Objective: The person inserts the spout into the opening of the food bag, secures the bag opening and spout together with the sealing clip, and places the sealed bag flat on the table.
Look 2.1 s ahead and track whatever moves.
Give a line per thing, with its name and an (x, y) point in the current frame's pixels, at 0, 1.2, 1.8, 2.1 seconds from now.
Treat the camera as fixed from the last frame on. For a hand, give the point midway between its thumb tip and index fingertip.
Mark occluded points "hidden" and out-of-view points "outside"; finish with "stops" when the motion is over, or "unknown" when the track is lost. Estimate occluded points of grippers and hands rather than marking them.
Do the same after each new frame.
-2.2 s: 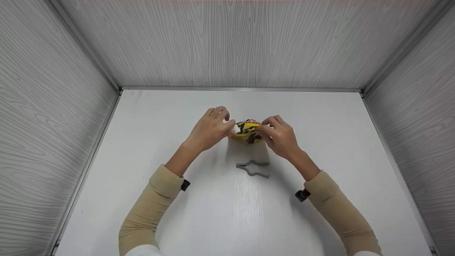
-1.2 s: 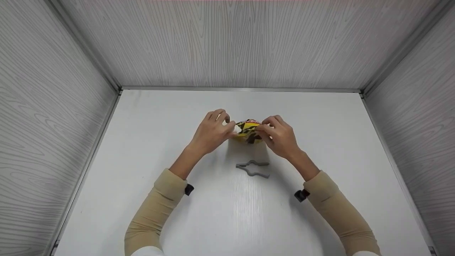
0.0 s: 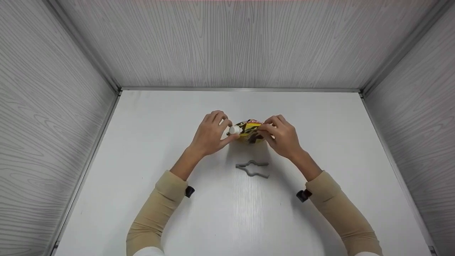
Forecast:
left hand: (231, 127) (233, 127) (228, 130) (226, 135)

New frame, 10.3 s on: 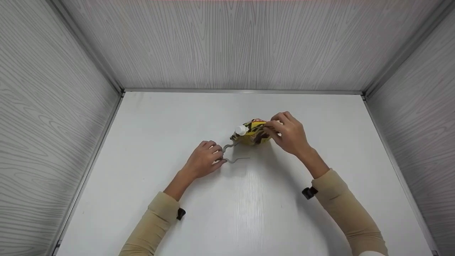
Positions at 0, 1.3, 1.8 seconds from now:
grey sealing clip: (230, 153) (225, 141) (226, 137)
left hand: (221, 156) (214, 144) (217, 141)

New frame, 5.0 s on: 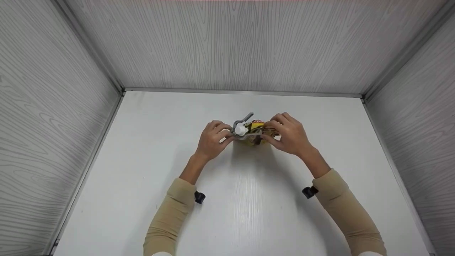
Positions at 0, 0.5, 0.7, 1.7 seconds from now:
right hand: (260, 128) (257, 128) (255, 125) (250, 121)

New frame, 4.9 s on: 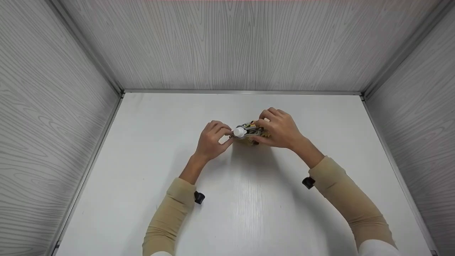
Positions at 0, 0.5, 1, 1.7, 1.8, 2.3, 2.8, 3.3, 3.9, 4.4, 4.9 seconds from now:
left hand: (229, 131) (233, 133) (236, 132) (238, 130) stops

